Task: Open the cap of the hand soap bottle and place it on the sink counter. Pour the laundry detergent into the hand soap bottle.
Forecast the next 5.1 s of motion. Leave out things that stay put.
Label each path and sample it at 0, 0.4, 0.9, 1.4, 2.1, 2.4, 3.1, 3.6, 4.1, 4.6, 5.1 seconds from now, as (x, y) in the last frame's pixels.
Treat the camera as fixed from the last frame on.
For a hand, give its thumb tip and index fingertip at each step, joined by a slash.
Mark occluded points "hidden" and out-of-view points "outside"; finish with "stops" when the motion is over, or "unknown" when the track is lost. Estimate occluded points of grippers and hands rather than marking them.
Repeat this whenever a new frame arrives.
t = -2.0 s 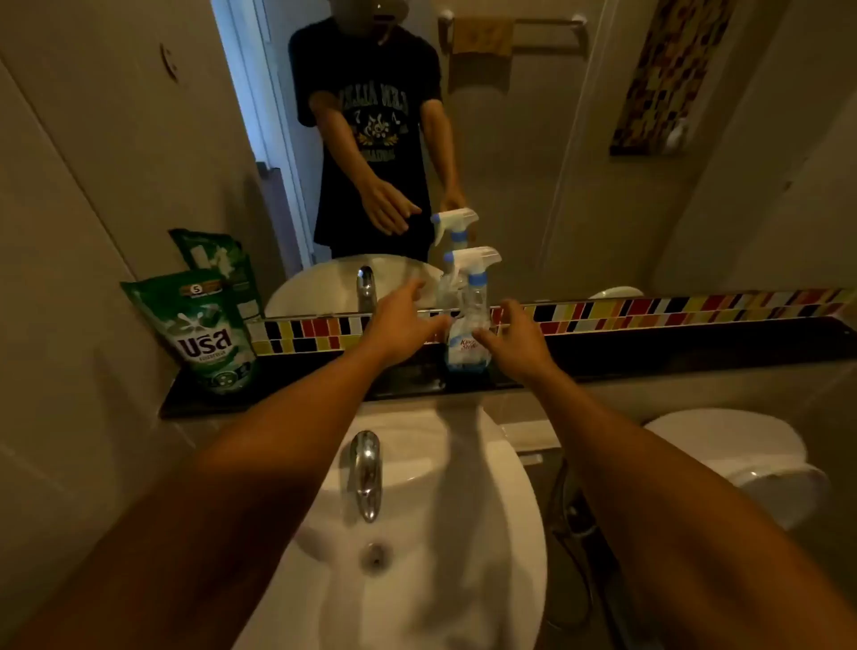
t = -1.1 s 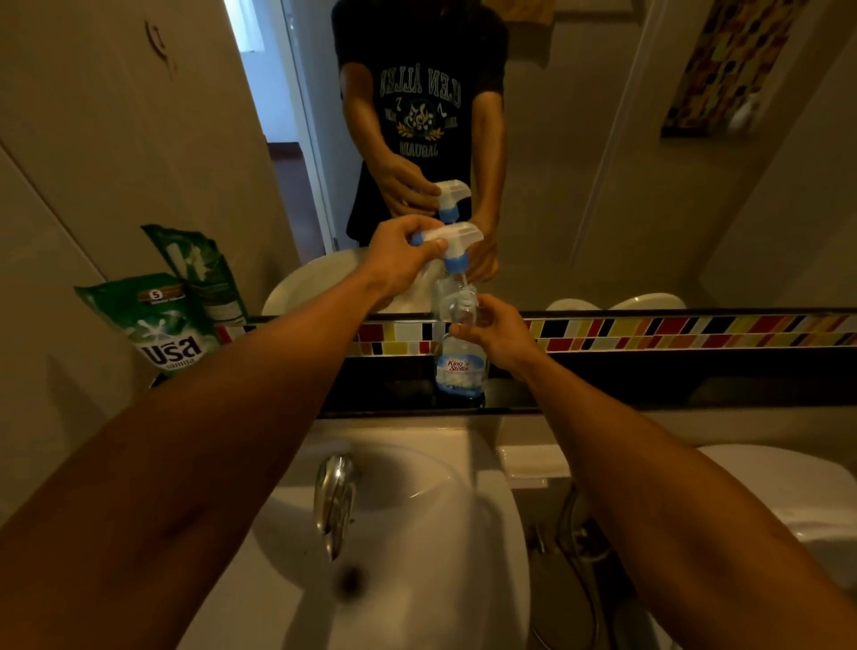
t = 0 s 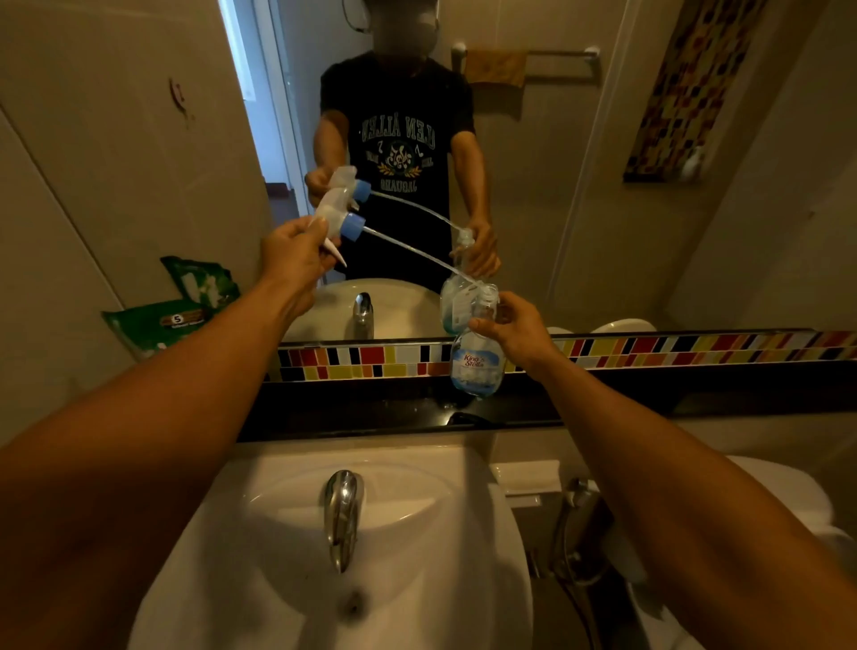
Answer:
clear plastic bottle with blue label: (478, 351) (471, 346) (417, 369) (388, 373) (394, 370) stops
white and blue spray cap with tube: (336, 217) (322, 289) (311, 363) (307, 391) (310, 399) (310, 399) (310, 399) (310, 399) hidden hidden hidden
green laundry detergent pouch: (158, 326) (158, 326) (158, 326) (158, 326) (158, 326) (158, 326) (128, 355) (126, 346) (183, 343) (311, 380) (320, 383)
left hand: (324, 223)/(328, 223) (315, 300)/(319, 298) (307, 375)/(304, 372) (302, 405)/(298, 403) (290, 409)/(276, 400) (224, 418)/(217, 412) (135, 364)/(138, 348) (147, 346)/(155, 348) (206, 320)/(214, 318) (283, 336)/(292, 330) (285, 333)/(278, 299)
right hand: (472, 324)/(479, 304) (470, 322)/(476, 301) (418, 343)/(422, 323) (381, 350)/(387, 324) (389, 387)/(401, 366) (336, 403)/(334, 385) (225, 361)/(228, 341) (231, 357)/(227, 359) (296, 348)/(292, 350) (331, 396)/(376, 340) (322, 406)/(371, 342)

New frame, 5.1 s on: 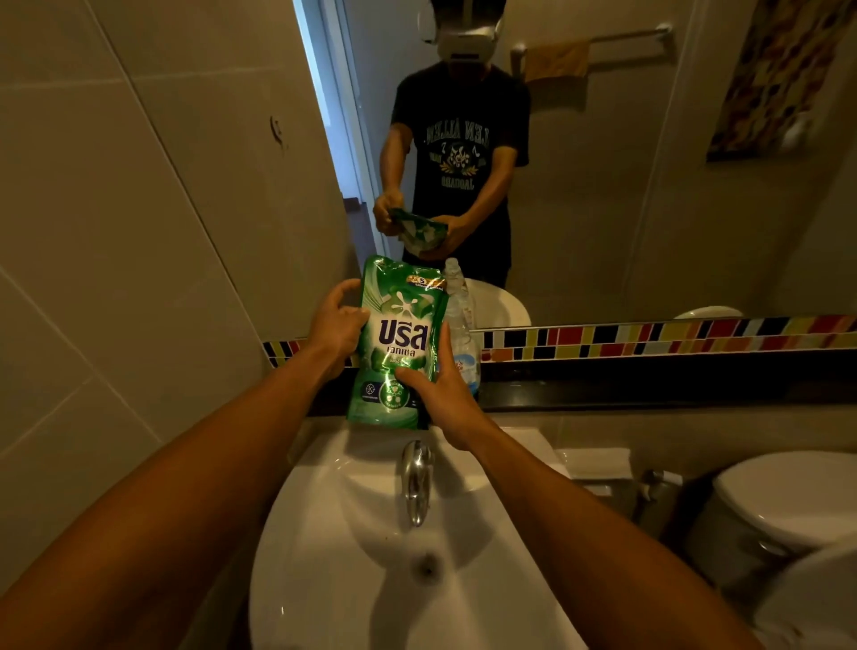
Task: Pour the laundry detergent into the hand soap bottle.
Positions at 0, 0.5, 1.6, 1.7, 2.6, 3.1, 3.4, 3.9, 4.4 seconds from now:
green laundry detergent pouch: (399, 340) (394, 331) (391, 324) (391, 324) (387, 322) (385, 318) stops
left hand: (368, 314)/(362, 287) (366, 293)/(368, 263) (369, 284)/(377, 257) (371, 284)/(378, 257) (368, 280)/(378, 253) (366, 277)/(376, 250) stops
right hand: (399, 374)/(438, 322) (392, 355)/(434, 313) (390, 344)/(426, 307) (390, 344)/(425, 307) (387, 340)/(424, 307) (384, 337)/(417, 302) (384, 336)/(413, 301) stops

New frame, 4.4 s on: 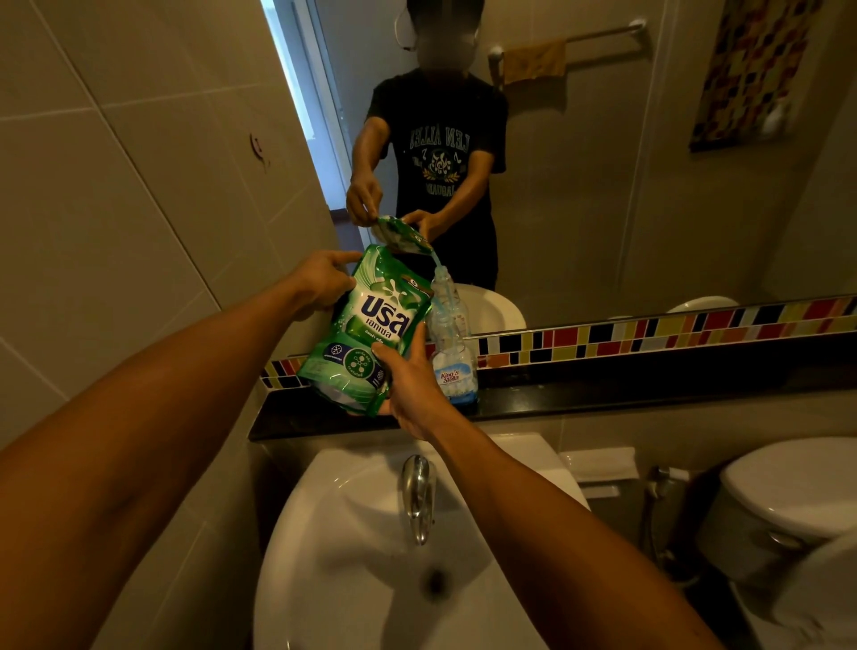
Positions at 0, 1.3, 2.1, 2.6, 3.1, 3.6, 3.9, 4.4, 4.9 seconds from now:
green laundry detergent pouch: (371, 328) (368, 324) (369, 323) (369, 323) (374, 330) (397, 356) (409, 359) (366, 351) (259, 366)
left hand: (351, 287)/(361, 259) (348, 279)/(360, 251) (350, 277)/(362, 249) (350, 276)/(364, 248) (351, 286)/(363, 258) (362, 329)/(368, 321) (377, 351)/(383, 348) (346, 346)/(349, 343) (244, 370)/(246, 366)
right hand: (369, 349)/(399, 314) (364, 344)/(399, 311) (365, 343)/(400, 313) (363, 341)/(399, 311) (370, 351)/(402, 315) (400, 381)/(439, 336) (419, 377)/(454, 334) (419, 339)/(409, 343) (318, 348)/(309, 350)

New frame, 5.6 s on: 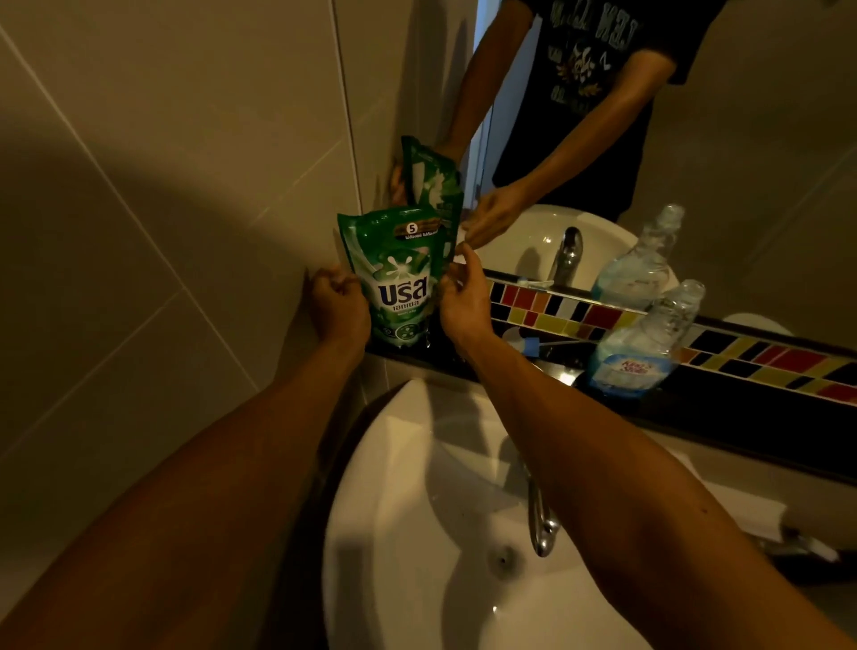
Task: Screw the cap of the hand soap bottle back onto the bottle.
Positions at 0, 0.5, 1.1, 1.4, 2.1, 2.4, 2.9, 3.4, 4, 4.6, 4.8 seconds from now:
clear plastic bottle with blue label: (641, 350) (641, 350) (635, 354) (634, 349) (669, 391) (697, 432) (699, 457) (670, 440) (657, 437) stops
white and blue spray cap with tube: (520, 346) (520, 346) (519, 346) (517, 344) (502, 270) (519, 191) (574, 148) (655, 223) (677, 290) (692, 287) (694, 283)
left hand: (353, 281)/(352, 272) (468, 361)/(461, 341) (535, 353)/(511, 324) (528, 357)/(507, 335) (523, 281)/(494, 265) (544, 203)/(515, 177) (596, 168)/(575, 132) (674, 251)/(670, 203) (689, 322)/(690, 273) (742, 336)/(713, 267) (739, 334)/(718, 265)
right hand: (448, 281)/(459, 249) (575, 379)/(596, 355) (654, 341)/(702, 304) (643, 335)/(661, 308) (680, 363)/(695, 342) (701, 398)/(716, 371) (695, 428)/(706, 399) (671, 406)/(682, 367) (654, 400)/(666, 363) (659, 388)/(672, 355) (659, 385)/(674, 356)

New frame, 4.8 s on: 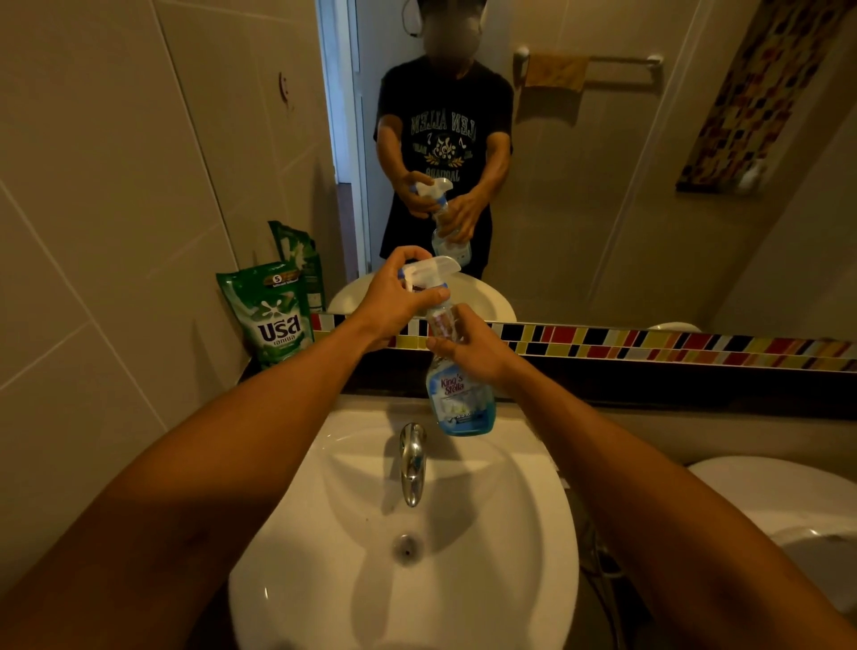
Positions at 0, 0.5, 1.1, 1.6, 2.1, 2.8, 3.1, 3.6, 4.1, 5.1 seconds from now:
clear plastic bottle with blue label: (457, 379) (454, 377) (455, 376) (453, 376) (453, 374) (454, 375) (451, 376) (444, 382) (452, 375) (492, 344)
white and blue spray cap with tube: (430, 275) (425, 272) (429, 272) (429, 273) (429, 272) (429, 275) (426, 272) (425, 273) (434, 281) (501, 283)
left hand: (448, 294)/(432, 261) (446, 287)/(426, 257) (443, 293)/(431, 258) (440, 292)/(432, 258) (441, 292)/(430, 258) (438, 297)/(431, 260) (445, 294)/(428, 260) (441, 295)/(431, 260) (443, 304)/(430, 254) (482, 352)/(475, 330)
right hand: (428, 336)/(437, 320) (424, 334)/(431, 314) (427, 334)/(434, 315) (427, 334)/(434, 313) (426, 333)/(433, 313) (426, 335)/(433, 315) (424, 334)/(430, 311) (422, 342)/(421, 319) (430, 343)/(434, 323) (488, 322)/(494, 304)

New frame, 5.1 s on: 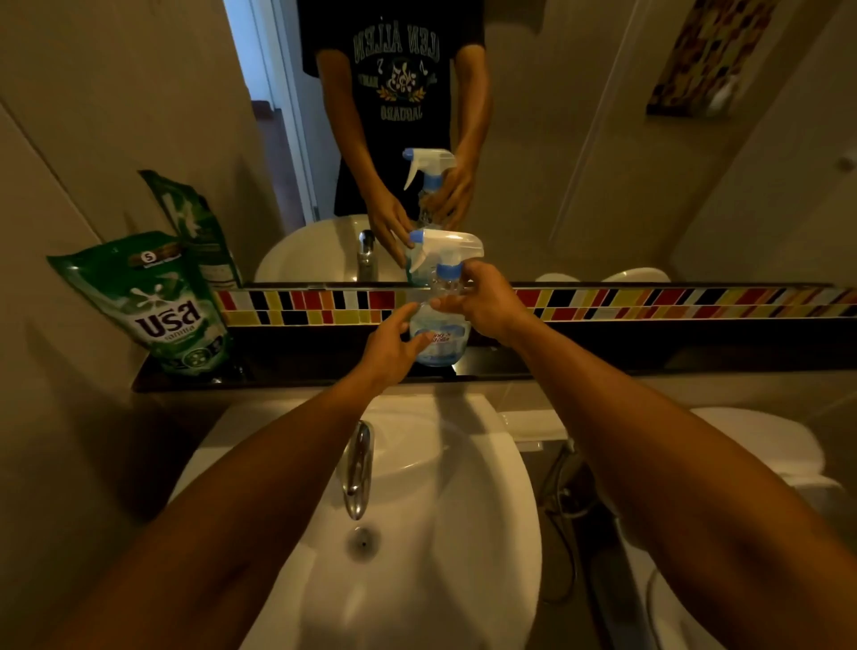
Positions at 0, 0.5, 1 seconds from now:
clear plastic bottle with blue label: (441, 326) (464, 317) (463, 314)
white and blue spray cap with tube: (449, 249) (472, 242) (470, 240)
left hand: (429, 336)/(421, 306) (455, 320)/(446, 298) (452, 322)/(436, 301)
right hand: (435, 301)/(442, 275) (461, 289)/(467, 261) (458, 295)/(468, 263)

